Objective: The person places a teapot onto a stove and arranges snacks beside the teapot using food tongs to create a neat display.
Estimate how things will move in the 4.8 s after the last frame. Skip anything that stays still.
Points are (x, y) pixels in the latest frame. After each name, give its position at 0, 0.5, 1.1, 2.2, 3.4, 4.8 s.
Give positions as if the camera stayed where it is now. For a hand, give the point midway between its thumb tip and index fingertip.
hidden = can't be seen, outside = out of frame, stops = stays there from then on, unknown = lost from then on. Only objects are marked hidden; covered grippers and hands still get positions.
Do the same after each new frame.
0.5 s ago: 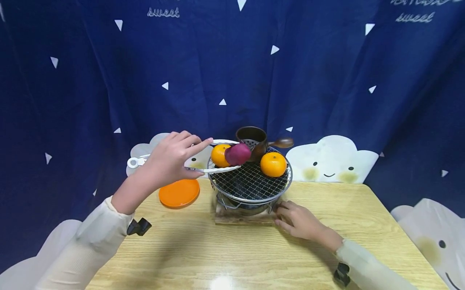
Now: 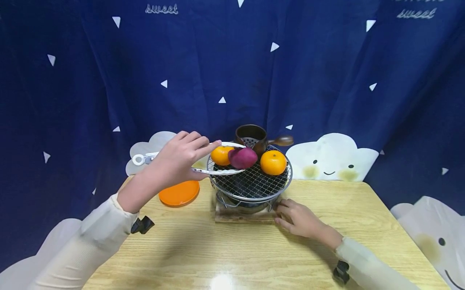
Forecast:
purple sweet potato: (243, 158) (246, 165) (246, 169) (256, 173) stops
white-tipped metal food tongs: (200, 160) (206, 163) (208, 166) (208, 168) (192, 155) (148, 141)
left hand: (216, 161) (221, 166) (224, 171) (225, 172) (205, 156) (151, 140)

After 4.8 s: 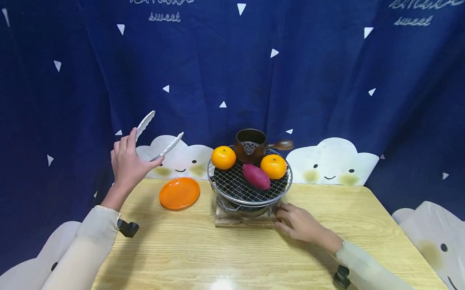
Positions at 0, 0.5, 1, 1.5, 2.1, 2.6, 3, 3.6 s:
white-tipped metal food tongs: (149, 145) (144, 157) (141, 173) (141, 184) (141, 190) (142, 193) (143, 196) hidden
left hand: (152, 144) (143, 156) (143, 175) (143, 187) (145, 191) (146, 192) (148, 194) unknown

